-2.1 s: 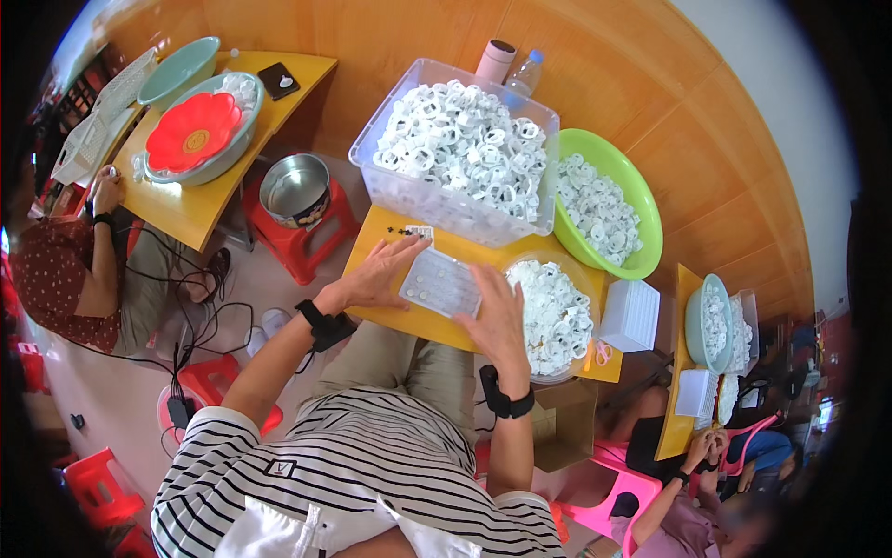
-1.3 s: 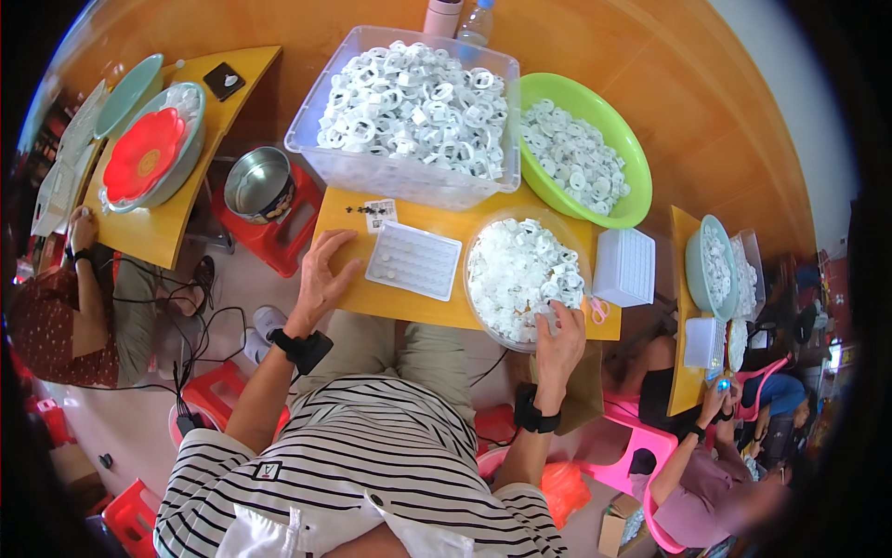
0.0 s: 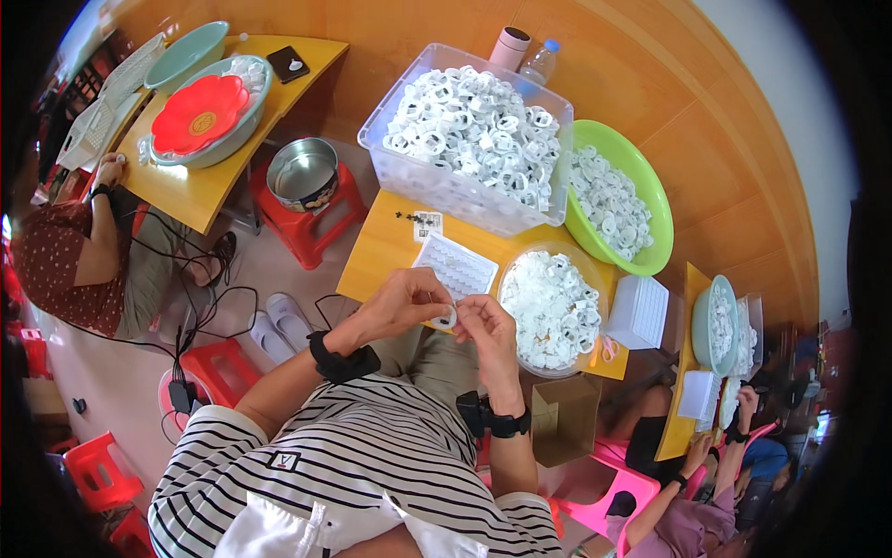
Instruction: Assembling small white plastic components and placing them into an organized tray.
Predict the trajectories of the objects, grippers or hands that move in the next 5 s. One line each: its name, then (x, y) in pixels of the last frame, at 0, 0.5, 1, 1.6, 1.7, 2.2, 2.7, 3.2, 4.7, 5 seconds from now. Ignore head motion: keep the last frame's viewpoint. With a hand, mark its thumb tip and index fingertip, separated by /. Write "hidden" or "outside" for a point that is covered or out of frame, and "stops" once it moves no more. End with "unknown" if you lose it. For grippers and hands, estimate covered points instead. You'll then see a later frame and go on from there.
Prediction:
round white plastic housing: (445, 317) (440, 294) (412, 264) stops
left hand: (446, 309)/(446, 303) (422, 295)/(428, 281) (403, 258)/(417, 252) stops
right hand: (461, 309)/(460, 307) (452, 296)/(451, 292) (465, 269)/(466, 262) (446, 266)/(447, 260) (431, 265)/(431, 257) (422, 269)/(420, 259) (418, 270)/(418, 261) (462, 279)/(462, 271) (421, 265)/(424, 261) (424, 265)/(426, 258)

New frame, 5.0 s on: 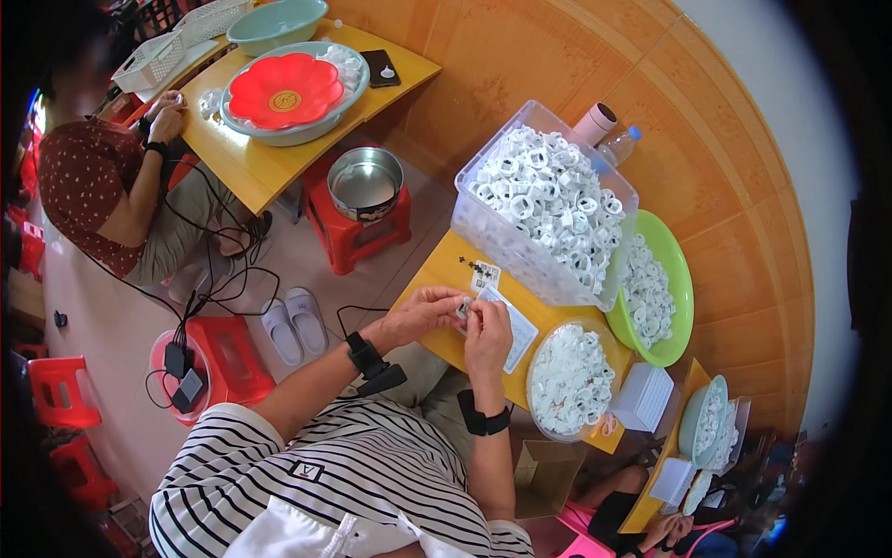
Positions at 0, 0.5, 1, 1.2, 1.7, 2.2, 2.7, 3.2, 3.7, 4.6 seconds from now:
right hand: (472, 312)/(477, 306) (470, 311)/(473, 306) (467, 309)/(472, 305) (469, 308)/(473, 305) (465, 300)/(468, 301) (467, 297)/(468, 301) (461, 296)/(464, 300) (466, 294)/(464, 297) (466, 305)/(469, 303) (484, 302)/(483, 301)

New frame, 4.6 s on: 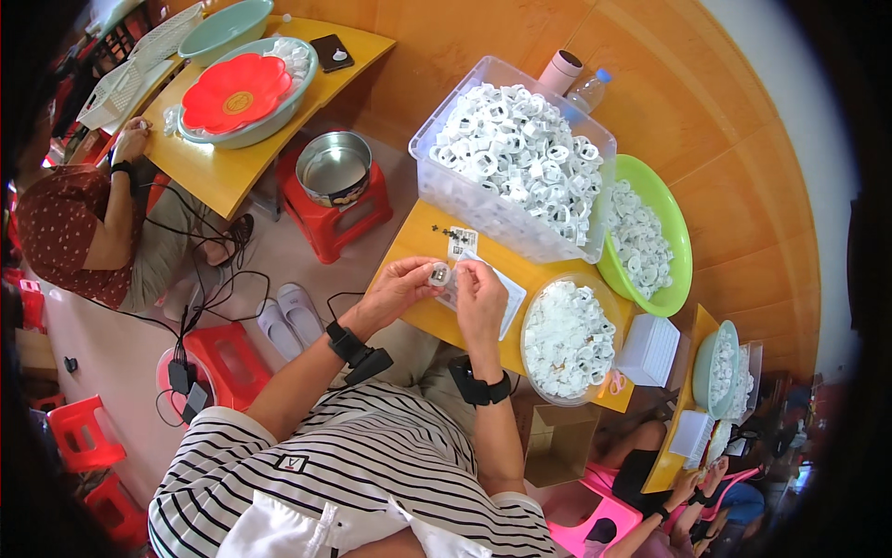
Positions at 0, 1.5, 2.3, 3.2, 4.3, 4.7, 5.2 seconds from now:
round white plastic housing: (439, 275) (431, 269) (442, 285) (443, 292) (461, 298) stops
small white plastic cover: hidden (558, 333) (446, 284) hidden (463, 295) stops
left hand: (428, 266)/(442, 265) (419, 259)/(435, 258) (432, 273)/(447, 272) (441, 280)/(451, 280) (463, 295)/(462, 290) (467, 296)/(465, 287) (463, 288)/(462, 287)
right hand: (463, 270)/(462, 269) (559, 336)/(562, 331) (451, 287)/(454, 280) (450, 288)/(454, 286) (468, 298)/(470, 294) stops

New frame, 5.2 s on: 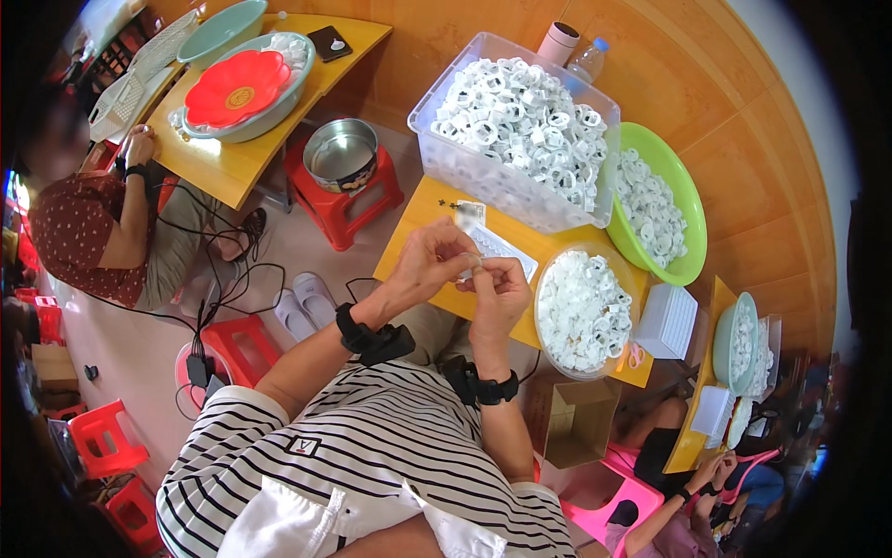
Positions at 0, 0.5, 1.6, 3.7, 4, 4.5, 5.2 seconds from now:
round white plastic housing: (470, 271) (474, 266) (485, 268) (632, 330) hidden hidden hidden
small white plastic cover: (476, 266) (476, 265) (486, 267) (632, 330) hidden hidden hidden
left hand: (473, 260)/(471, 259) (468, 268)/(484, 252) (471, 273)/(491, 255) (431, 230)/(430, 223) (425, 231)/(426, 224) stops
right hand: (478, 265)/(481, 266) (480, 268)/(483, 261) (485, 274)/(495, 258) (646, 314)/(652, 307) (581, 325)/(584, 317) (599, 340)/(603, 335) (598, 346)/(605, 341)

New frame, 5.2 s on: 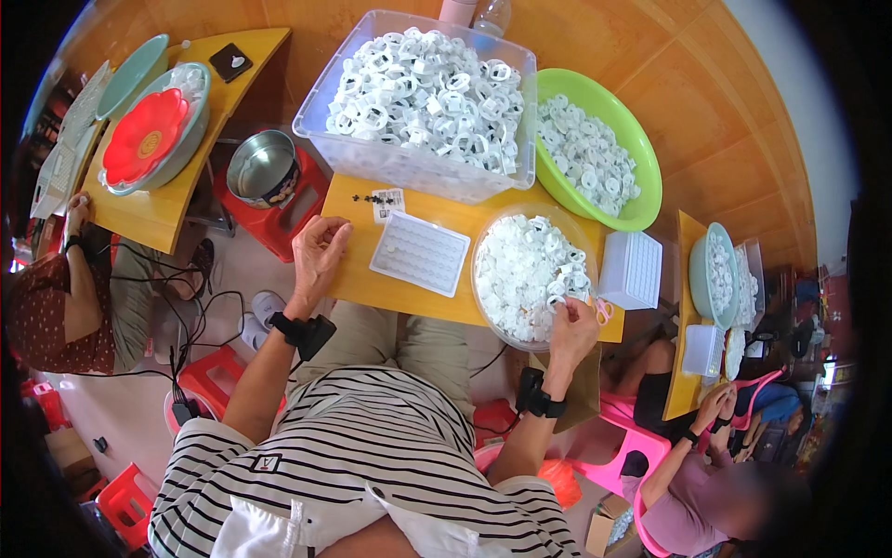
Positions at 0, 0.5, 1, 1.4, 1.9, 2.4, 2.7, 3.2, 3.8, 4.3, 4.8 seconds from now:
round white plastic housing: (556, 303) (504, 283) (376, 287) (366, 255) stops
left hand: (347, 226)/(344, 228) (349, 235)/(360, 229) (362, 272)/(384, 273) (350, 244)/(370, 244) (355, 243)/(373, 243) (359, 245)/(373, 250) (358, 247)/(373, 251) (348, 241)/(367, 241) (353, 243)/(371, 242) stops
right hand: (560, 307)/(566, 301) (513, 285)/(513, 275) (386, 279)/(386, 275) (398, 246)/(399, 243) (386, 252)/(383, 245) (377, 257)/(375, 253) (377, 257)/(376, 255) (401, 257)/(402, 251) (388, 254)/(389, 249) (378, 258)/(378, 251) (378, 258)/(378, 250)

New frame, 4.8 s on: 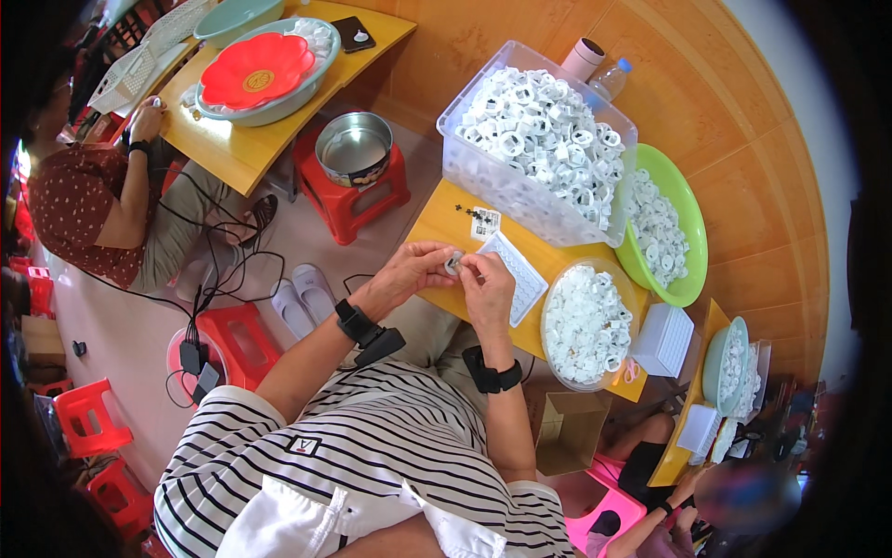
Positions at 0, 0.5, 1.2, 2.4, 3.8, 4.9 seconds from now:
small white plastic cover: hidden hidden hidden hidden (580, 339) (455, 266)
right hand: (465, 269)/(468, 261) (460, 264)/(465, 264) (457, 267)/(462, 266) (582, 336)/(584, 331) (580, 343)/(585, 333) (466, 270)/(466, 262)

